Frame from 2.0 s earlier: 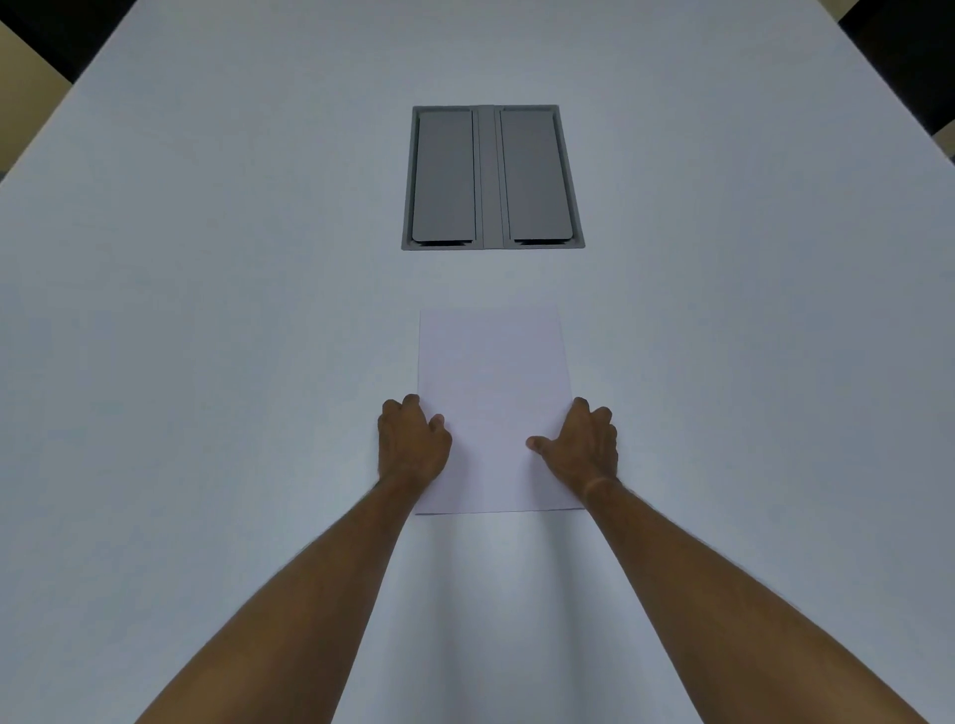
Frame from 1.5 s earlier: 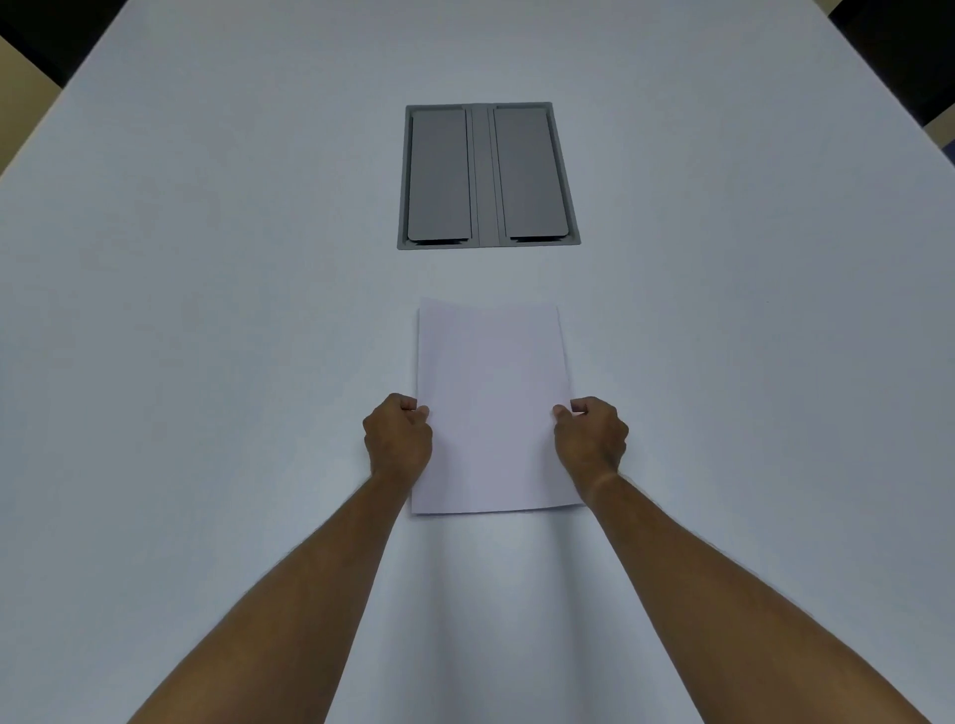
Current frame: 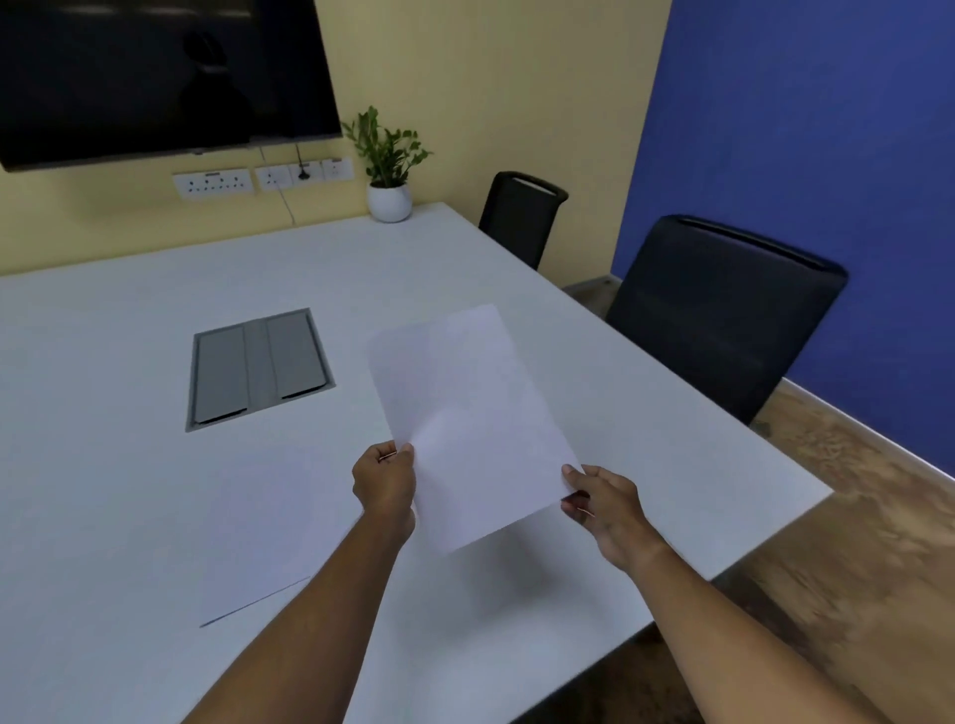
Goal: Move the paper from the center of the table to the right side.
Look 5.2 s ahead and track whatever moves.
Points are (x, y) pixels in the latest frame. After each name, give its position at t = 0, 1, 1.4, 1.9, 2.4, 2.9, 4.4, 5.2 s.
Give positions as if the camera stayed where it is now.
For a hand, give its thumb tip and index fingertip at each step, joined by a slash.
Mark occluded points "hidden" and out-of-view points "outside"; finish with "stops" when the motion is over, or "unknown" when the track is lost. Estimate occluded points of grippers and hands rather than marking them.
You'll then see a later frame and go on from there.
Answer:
white sheet of paper: (467, 422) (587, 383) (579, 384) (565, 394) (563, 403) stops
left hand: (406, 449)/(404, 447) (498, 362)/(499, 362) (509, 376)/(511, 381) (508, 392)/(510, 394) (507, 401)/(511, 403) (510, 405)/(510, 411) (533, 371)/(483, 345) (319, 568)/(218, 540)
right hand: (561, 472)/(564, 477) (661, 376)/(662, 379) (637, 362)/(650, 358) (611, 366)/(611, 361) (609, 370)/(610, 368) (611, 370)/(613, 368) (561, 362)/(560, 318) (390, 515)/(395, 429)

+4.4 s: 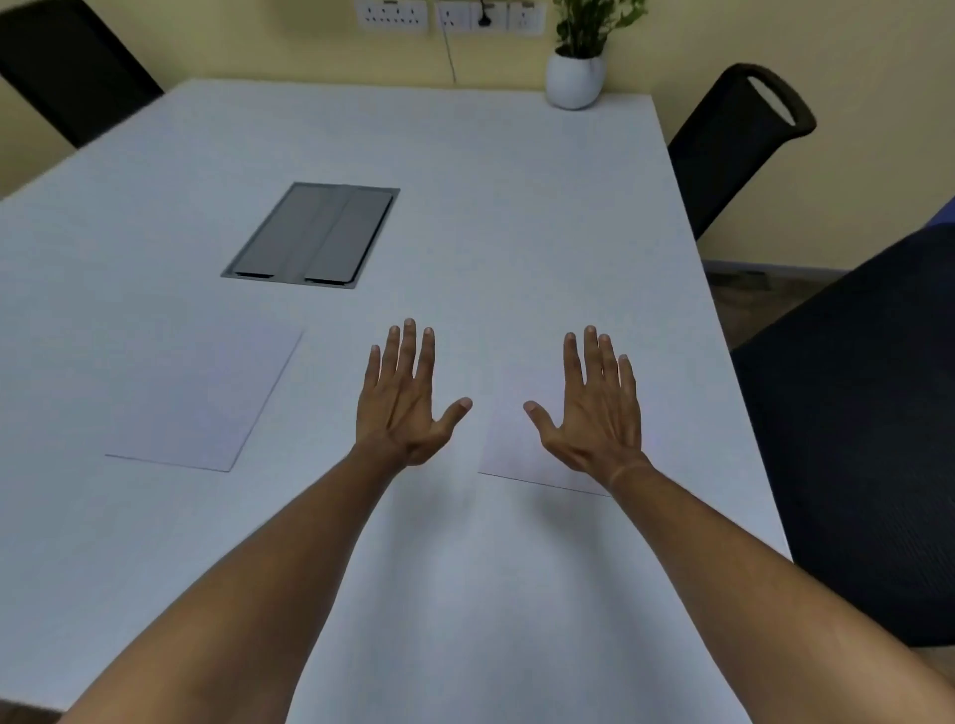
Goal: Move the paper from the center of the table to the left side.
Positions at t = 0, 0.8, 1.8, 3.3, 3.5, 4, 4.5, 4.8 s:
left hand: (464, 394)/(422, 326) outside (101, 399)/(89, 357) (160, 388)/(162, 376) (155, 384)/(155, 372) (147, 379)/(149, 374) stops
right hand: (530, 399)/(576, 334) (110, 490)/(164, 396) (167, 393)/(225, 351) (212, 400)/(264, 389) (216, 399)/(264, 385) (248, 391)/(259, 394) (246, 389)/(247, 394) (246, 387)/(249, 391)

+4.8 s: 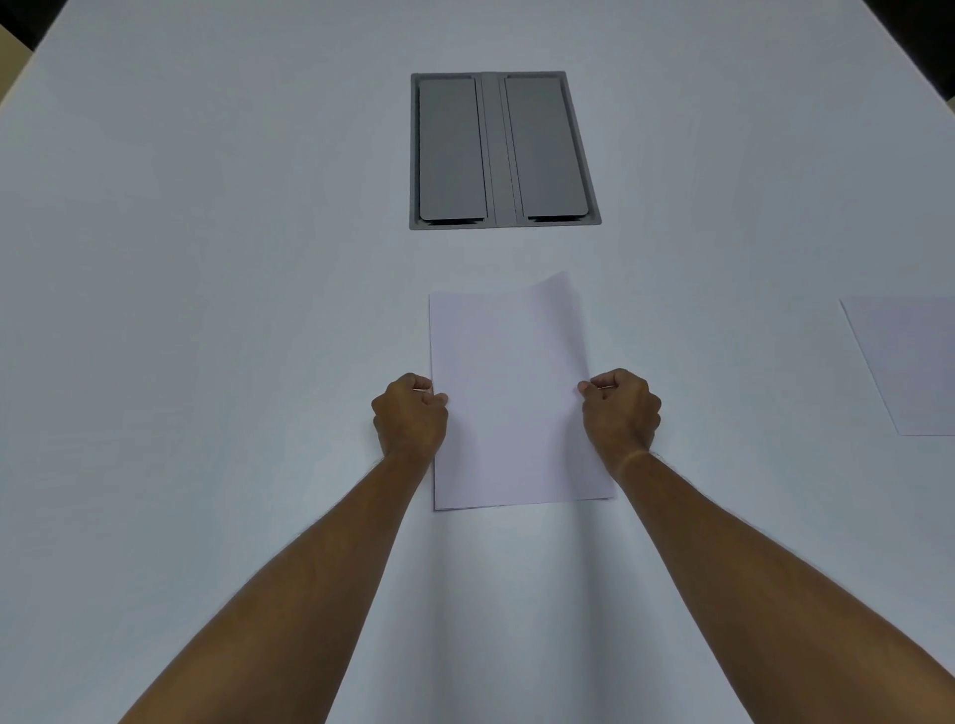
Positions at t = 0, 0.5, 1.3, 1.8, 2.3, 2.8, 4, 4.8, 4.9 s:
white sheet of paper: (513, 396) (511, 396) (514, 308) (461, 328) (190, 527) outside (7, 388) (27, 371) (30, 372)
left hand: (440, 395)/(430, 388) (439, 399)/(426, 392) (425, 376)/(412, 431) (351, 407)/(343, 422) outside outside outside outside outside
right hand: (590, 384)/(593, 388) (585, 379)/(589, 374) (603, 336)/(603, 328) (551, 394)/(549, 367) (436, 450)/(440, 448) (119, 453)/(131, 455) (127, 375)/(141, 392) (132, 363)/(119, 367) (134, 363)/(126, 367)

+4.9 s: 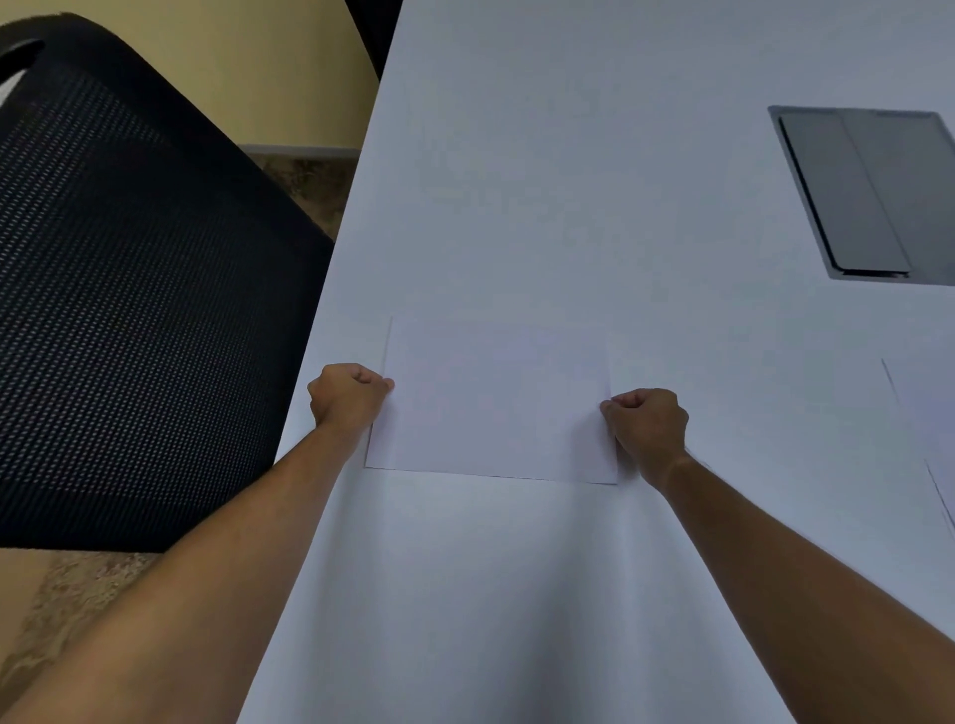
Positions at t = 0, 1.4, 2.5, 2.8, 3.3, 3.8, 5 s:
left hand: (388, 383)/(385, 390) (419, 372)/(394, 353) (877, 619)/(839, 459) outside outside outside outside/(923, 459)
right hand: (606, 403)/(606, 408) (603, 399)/(622, 384) (907, 642)/outside outside outside outside outside

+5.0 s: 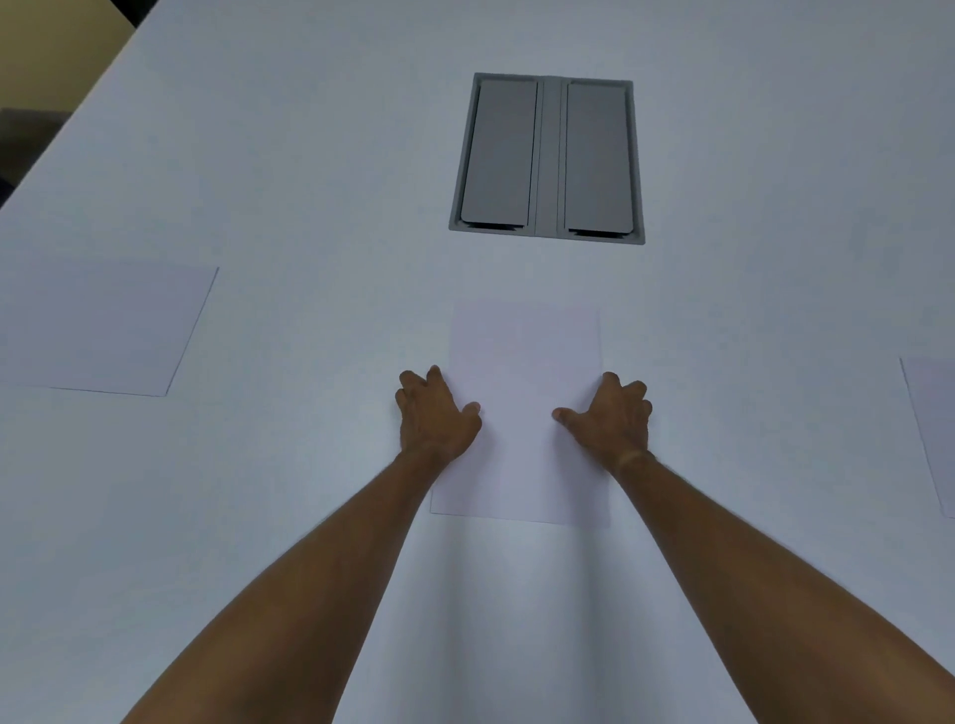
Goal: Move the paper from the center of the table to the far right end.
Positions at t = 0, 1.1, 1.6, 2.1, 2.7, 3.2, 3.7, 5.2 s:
white sheet of paper: (524, 409) (521, 406) (518, 406) (522, 405) (518, 374) (500, 346) (558, 329) hidden
left hand: (473, 404)/(436, 381) (441, 389)/(442, 387) (440, 385)/(437, 373) (448, 383)/(447, 378) (437, 365)/(434, 363) (390, 340)/(393, 349) (427, 308)/(423, 312) unknown
right hand: (557, 411)/(602, 394) (551, 409)/(601, 376) (553, 409)/(599, 374) (553, 409)/(597, 375) (580, 368)/(598, 368) (580, 343)/(589, 364) (679, 343)/(685, 347) unknown

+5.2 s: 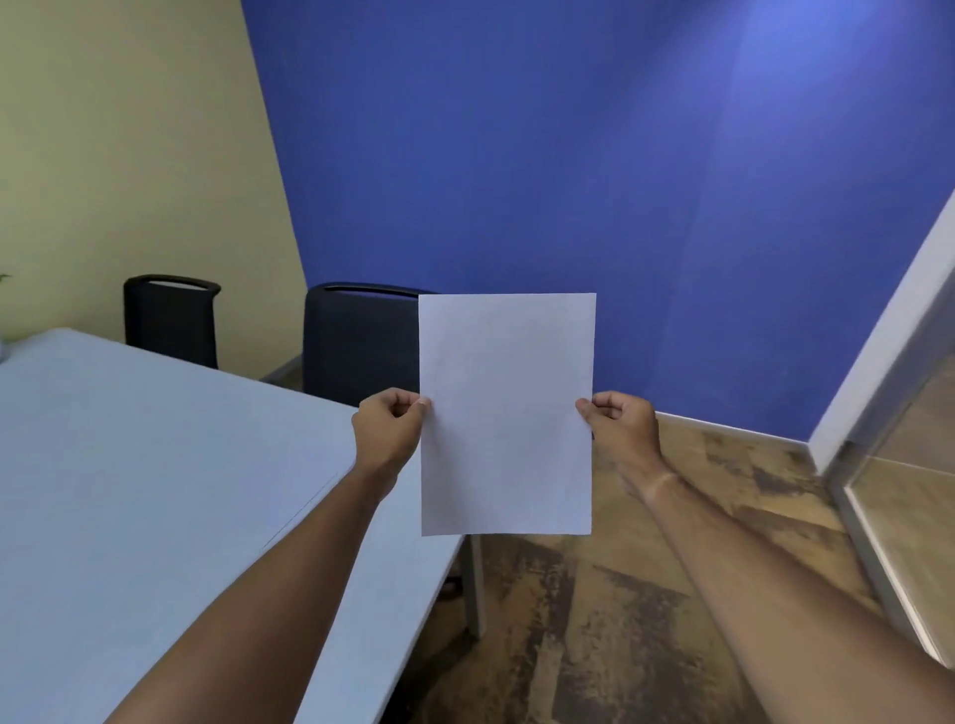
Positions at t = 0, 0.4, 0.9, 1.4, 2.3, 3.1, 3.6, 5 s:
white sheet of paper: (506, 413) (557, 365) (538, 299) (500, 261) (365, 235) (214, 249) (128, 273) (84, 373)
left hand: (425, 396)/(429, 407) (492, 349)/(495, 356) (490, 291)/(492, 296) (463, 260)/(467, 263) (338, 232)/(342, 237) (208, 263)/(215, 262) (123, 294)/(132, 293) (14, 391)/(21, 391)
right hand: (582, 400)/(580, 407) (612, 354)/(611, 360) (574, 289)/(574, 292) (523, 250)/(525, 250) (375, 225)/(375, 229) (239, 249)/(240, 250) (163, 278)/(170, 276) (119, 357)/(120, 357)

